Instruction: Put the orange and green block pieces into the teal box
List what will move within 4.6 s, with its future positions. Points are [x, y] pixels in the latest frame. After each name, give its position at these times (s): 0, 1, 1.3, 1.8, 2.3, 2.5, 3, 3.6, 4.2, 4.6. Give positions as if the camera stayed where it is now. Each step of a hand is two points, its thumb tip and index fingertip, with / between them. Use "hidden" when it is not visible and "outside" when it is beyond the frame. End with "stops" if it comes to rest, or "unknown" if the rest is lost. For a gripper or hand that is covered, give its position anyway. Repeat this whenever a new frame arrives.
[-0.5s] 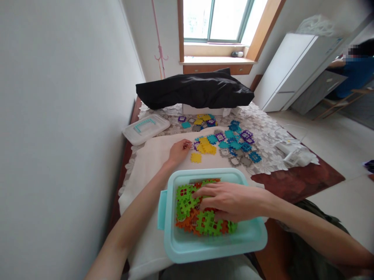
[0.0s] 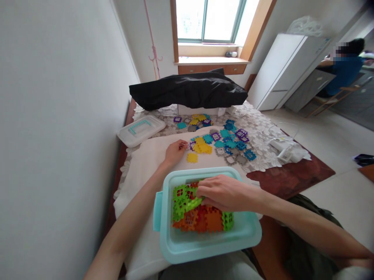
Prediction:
orange frame block piece: hidden hidden [199, 219] [195, 136] [193, 139] [193, 139] [190, 142] stops
left hand: [187, 145]/[188, 145] [187, 145]/[187, 145] [186, 144]/[186, 144] [184, 139]/[181, 141] [183, 137]/[179, 138] [184, 138]/[181, 139] [191, 142]/[187, 142] [193, 145]/[190, 144] stops
right hand: [203, 202]/[199, 201] [203, 224]/[201, 226] [202, 213]/[199, 210] [197, 136]/[199, 131] [195, 139]/[198, 139] [196, 138]/[196, 136] [192, 144]/[194, 142] [193, 142]/[192, 145] stops

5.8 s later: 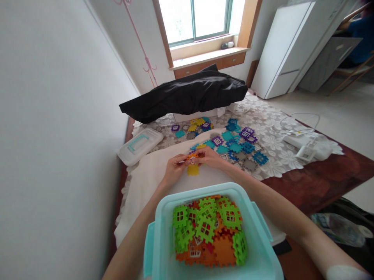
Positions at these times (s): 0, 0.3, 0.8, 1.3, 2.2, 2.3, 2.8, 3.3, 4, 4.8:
small white window insert: [192, 160] [193, 160] [194, 161] [193, 152] stops
left hand: [191, 162]/[194, 158] [191, 160]/[193, 157] [194, 163]/[195, 159] [189, 156]/[189, 153] stops
right hand: [191, 161]/[193, 161] [191, 161]/[192, 161] [194, 162]/[194, 162] [194, 150]/[193, 152] [190, 155]/[201, 153] [190, 155]/[201, 153] [191, 154]/[202, 154] [192, 152]/[202, 154] [194, 152]/[198, 152] [193, 154]/[192, 153]

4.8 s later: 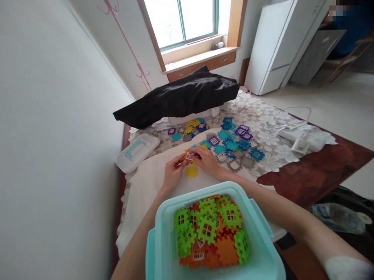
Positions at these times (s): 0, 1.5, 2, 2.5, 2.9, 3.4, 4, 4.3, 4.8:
orange frame block piece: [189, 156] [197, 239] [197, 233] [198, 227] hidden hidden hidden hidden hidden
small white window insert: [189, 156] [196, 238] [196, 232] [197, 226] hidden hidden hidden hidden hidden
left hand: [189, 161]/[188, 155] [200, 229]/[207, 242] unknown
right hand: [190, 156]/[189, 155] [194, 153]/[191, 161] [194, 153]/[193, 162] stops

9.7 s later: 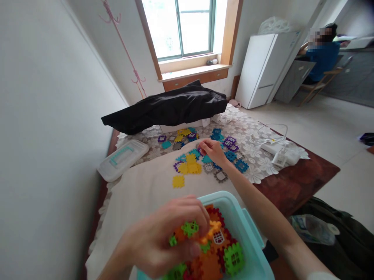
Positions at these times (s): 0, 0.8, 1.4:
teal plastic box: [203, 249] [182, 245] [171, 243]
orange toothed block piece: [210, 231] [156, 175] [154, 170]
left hand: [198, 246]/[201, 240] [156, 168]/[158, 173] [150, 167]/[152, 168]
right hand: [200, 142]/[199, 149] [214, 271]/[196, 258] [198, 181]/[183, 212]

